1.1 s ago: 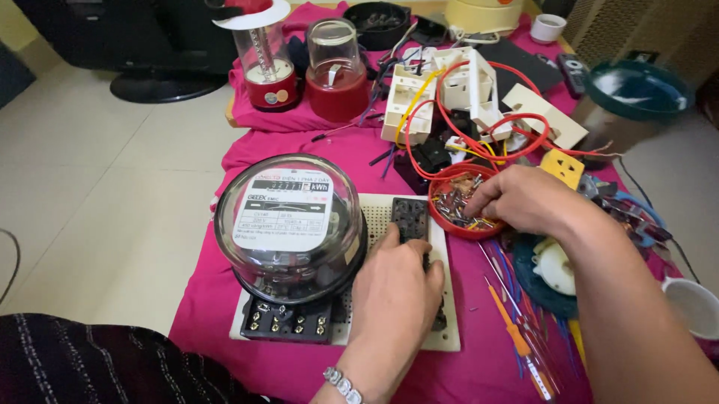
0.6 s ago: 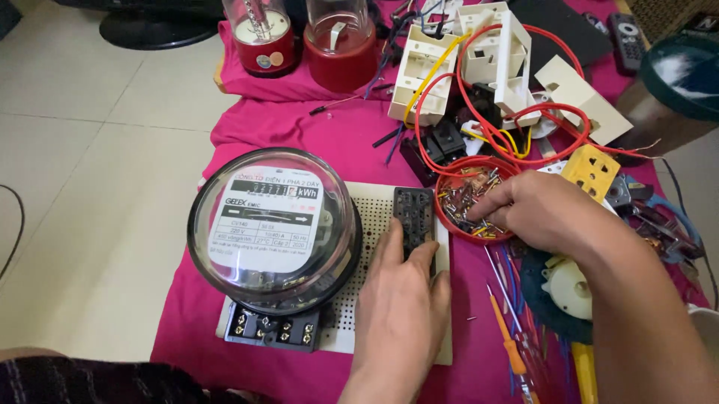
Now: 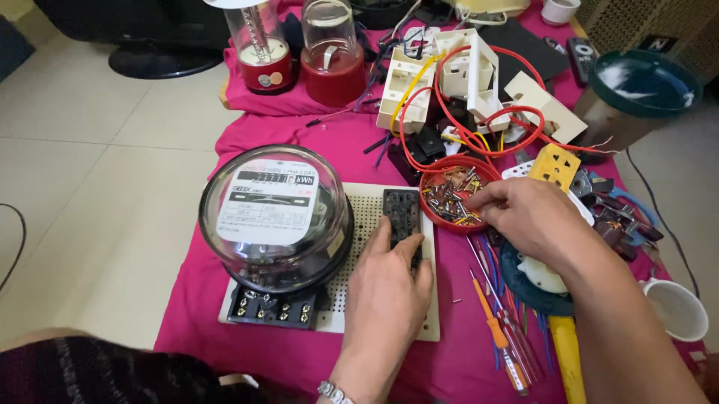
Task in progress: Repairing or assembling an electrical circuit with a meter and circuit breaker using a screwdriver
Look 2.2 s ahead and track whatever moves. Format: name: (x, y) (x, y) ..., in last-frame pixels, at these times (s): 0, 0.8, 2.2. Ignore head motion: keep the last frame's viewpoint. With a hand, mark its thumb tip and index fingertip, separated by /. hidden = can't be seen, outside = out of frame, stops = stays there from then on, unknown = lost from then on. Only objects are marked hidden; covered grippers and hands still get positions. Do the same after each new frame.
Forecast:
left hand: (422, 268)/(416, 238) (429, 269)/(419, 240) (424, 286)/(416, 256)
right hand: (490, 214)/(474, 208) (481, 227)/(449, 226) (461, 227)/(462, 224)

